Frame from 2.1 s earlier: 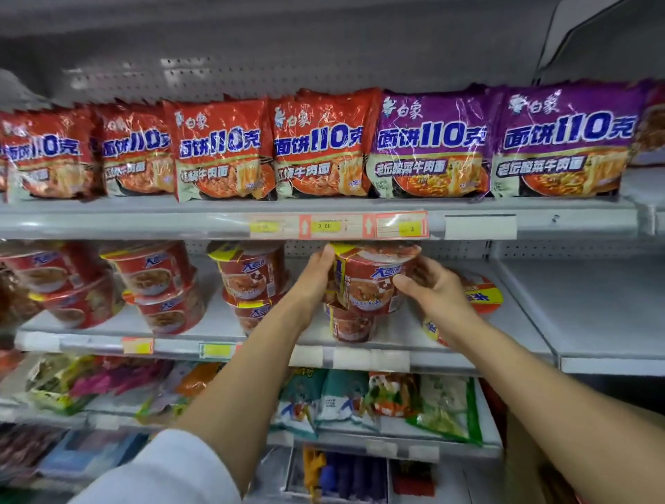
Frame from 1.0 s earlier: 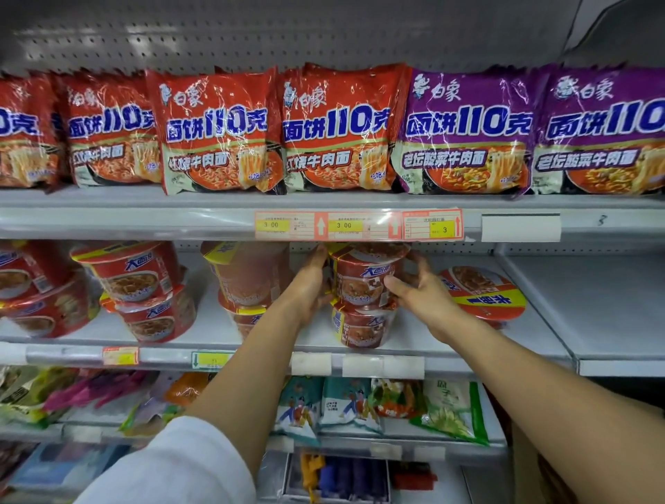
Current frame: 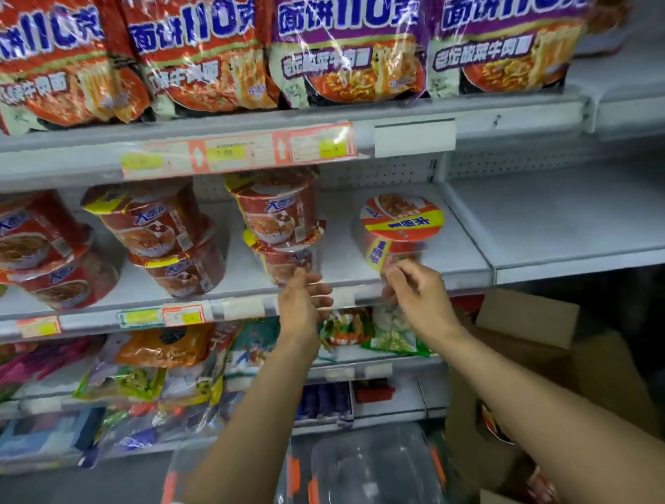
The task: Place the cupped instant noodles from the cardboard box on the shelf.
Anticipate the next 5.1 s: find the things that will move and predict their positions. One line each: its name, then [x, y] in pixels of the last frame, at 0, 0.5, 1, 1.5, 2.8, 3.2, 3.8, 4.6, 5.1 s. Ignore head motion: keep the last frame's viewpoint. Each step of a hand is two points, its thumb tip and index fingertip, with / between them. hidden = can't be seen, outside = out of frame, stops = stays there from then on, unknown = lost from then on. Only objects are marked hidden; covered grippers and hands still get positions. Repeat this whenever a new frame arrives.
red noodle cup with black and red lid: [497, 421] [497, 421] [497, 421] [497, 421] [548, 402] [558, 397] [558, 356] [518, 243] [521, 214]
left hand: [299, 273]/[322, 281] [489, 360]/[506, 364] [531, 422]/[539, 428] [499, 417]/[499, 423] [529, 425]/[532, 418] [546, 442]/[541, 427] [562, 392]/[531, 348] [514, 251]/[488, 231] [495, 229]/[503, 212]
right hand: [389, 271]/[383, 282] [578, 350]/[567, 361] [588, 426]/[588, 427] [544, 432]/[541, 432] [590, 403]/[584, 387] [616, 398]/[605, 374] [637, 347]/[615, 336] [587, 209]/[555, 211] [573, 190]/[551, 191]

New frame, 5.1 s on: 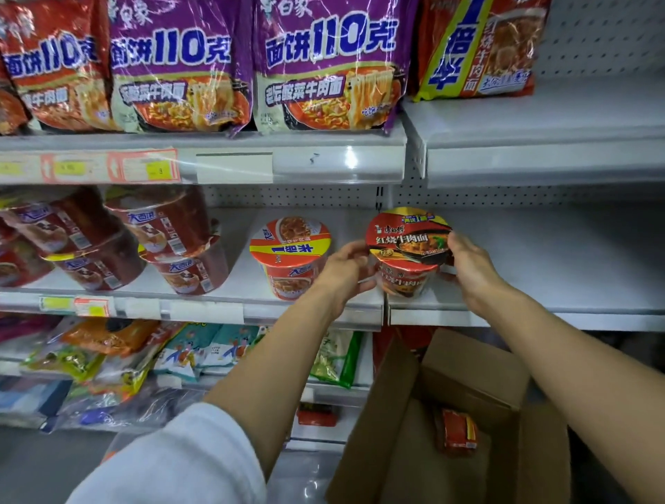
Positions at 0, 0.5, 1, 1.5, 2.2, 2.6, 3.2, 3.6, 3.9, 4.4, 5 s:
red noodle cup with black and red lid: [407, 250] [401, 261] stops
left hand: [359, 263]/[373, 247] [376, 270]/[376, 252] [378, 268]/[375, 249] [363, 274]/[359, 258] [405, 403]/[411, 399] [441, 477]/[447, 482] outside outside [409, 503]/outside [413, 467]/[422, 482] [387, 440]/[398, 455]
right hand: [451, 232]/[443, 230] [440, 242]/[430, 239] [439, 240]/[430, 237] [454, 245]/[447, 246] [532, 405]/[514, 408] [508, 484]/[499, 502] outside outside [470, 501]/outside [488, 478]/[474, 492] [474, 467]/[463, 459]

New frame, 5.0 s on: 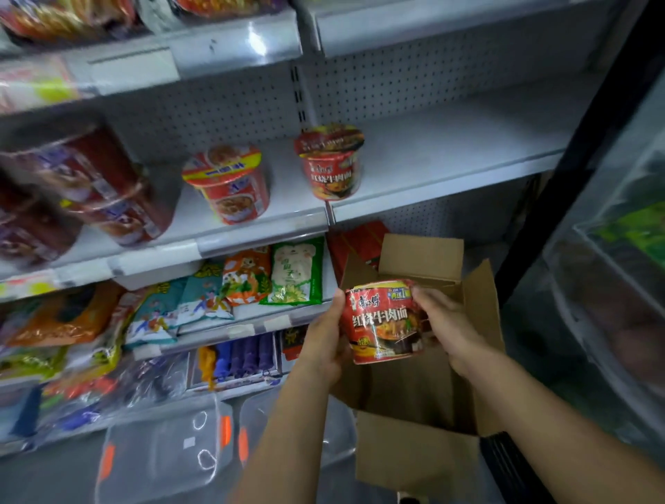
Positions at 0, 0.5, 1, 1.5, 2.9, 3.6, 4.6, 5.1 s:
red noodle cup with black and red lid: [382, 321] [360, 317] [363, 231] [351, 131] [330, 125] [335, 127] [328, 115] [328, 115]
left hand: [346, 292]/[359, 307] [308, 287]/[325, 304] [314, 195]/[325, 209] [316, 128]/[312, 109] [316, 149]/[298, 126] [318, 152]/[303, 126] [378, 264]/[382, 261] [412, 308]/[416, 310]
right hand: [414, 287]/[408, 290] [401, 277]/[392, 283] [385, 203]/[385, 188] [365, 120]/[376, 87] [339, 134]/[347, 113] [340, 134]/[351, 111] [450, 257]/[452, 248] unknown

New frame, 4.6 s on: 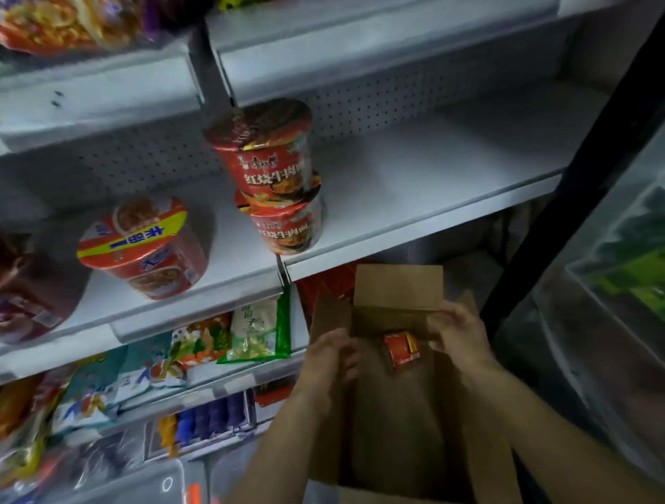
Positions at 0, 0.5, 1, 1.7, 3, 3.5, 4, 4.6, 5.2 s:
red noodle cup with black and red lid: [401, 348] [401, 348] [400, 345] [401, 378] [315, 441] outside outside [375, 385] [417, 230]
left hand: [346, 338]/[350, 331] [392, 359]/[397, 360] [384, 348]/[390, 356] [380, 359]/[392, 368] [244, 474]/[245, 399] outside/[251, 470] outside [272, 364]/[298, 346] [384, 233]/[375, 209]

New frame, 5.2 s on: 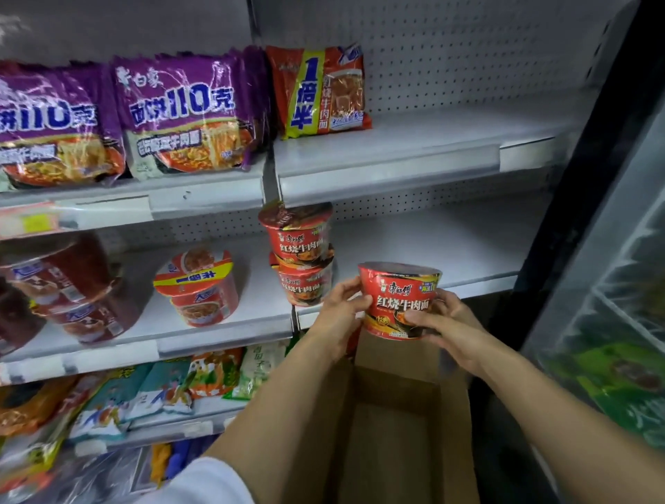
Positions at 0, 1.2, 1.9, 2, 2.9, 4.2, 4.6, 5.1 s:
red noodle cup with black and red lid: [398, 300] [385, 254] [388, 254] [388, 254] [388, 254] [388, 254] [388, 254] hidden
red noodle cup with yellow stripe: [197, 286] [197, 286] [197, 286] [197, 286] [216, 283] [222, 283] stops
left hand: [371, 299]/[367, 281] [375, 276]/[359, 257] [261, 299]/[256, 285] [232, 302]/[229, 288] [174, 279]/[181, 278] [165, 300]/[165, 290] [145, 287]/[171, 290] outside/[8, 305]
right hand: [403, 316]/[419, 289] [393, 281]/[406, 249] [334, 291]/[331, 292] [314, 303]/[310, 306] [221, 307]/[231, 277] [255, 305]/[260, 283] [236, 296]/[236, 286] [111, 292]/[132, 267]

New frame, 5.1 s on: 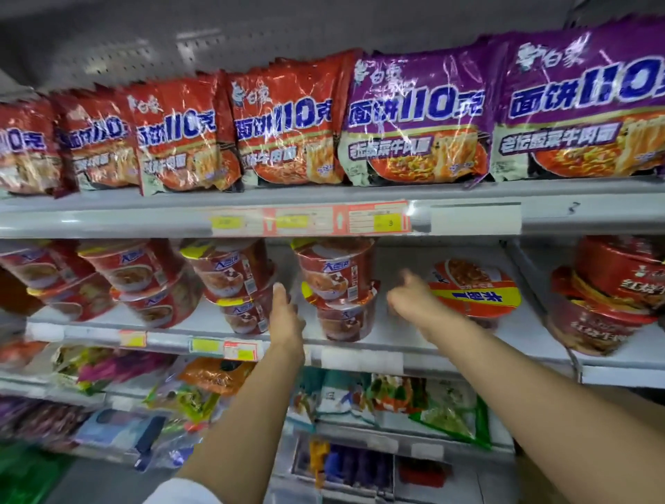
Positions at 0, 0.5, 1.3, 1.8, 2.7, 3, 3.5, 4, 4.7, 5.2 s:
red noodle cup with yellow stripe: [336, 268] [350, 267] [356, 268] [356, 268] [356, 268] [356, 268] [356, 268] [356, 268] hidden hidden
red noodle cup with yellow stripe: [345, 317] [354, 319] [369, 314] [369, 314] [369, 314] [369, 314] [369, 314] [369, 314] [369, 314] hidden
red noodle cup with yellow stripe: [229, 267] [229, 267] [229, 267] [234, 267] [272, 265] stops
red noodle cup with yellow stripe: [249, 313] [249, 313] [249, 313] [243, 312] [264, 308] stops
left hand: [279, 285]/[284, 291] [294, 271]/[320, 283] [202, 315]/[219, 318] [176, 275]/[189, 281] [171, 276]/[194, 280] [84, 298]/[97, 309] [67, 270]/[114, 275] [73, 270]/[116, 274] outside/[10, 297] outside/[10, 255]
right hand: [389, 298]/[395, 272] [370, 297]/[365, 290] [276, 319]/[273, 306] [246, 293]/[255, 272] [268, 310]/[284, 305] [181, 322]/[181, 319] [145, 295]/[152, 268] [144, 302]/[154, 271] [59, 314]/[64, 303] [37, 276]/[49, 252]

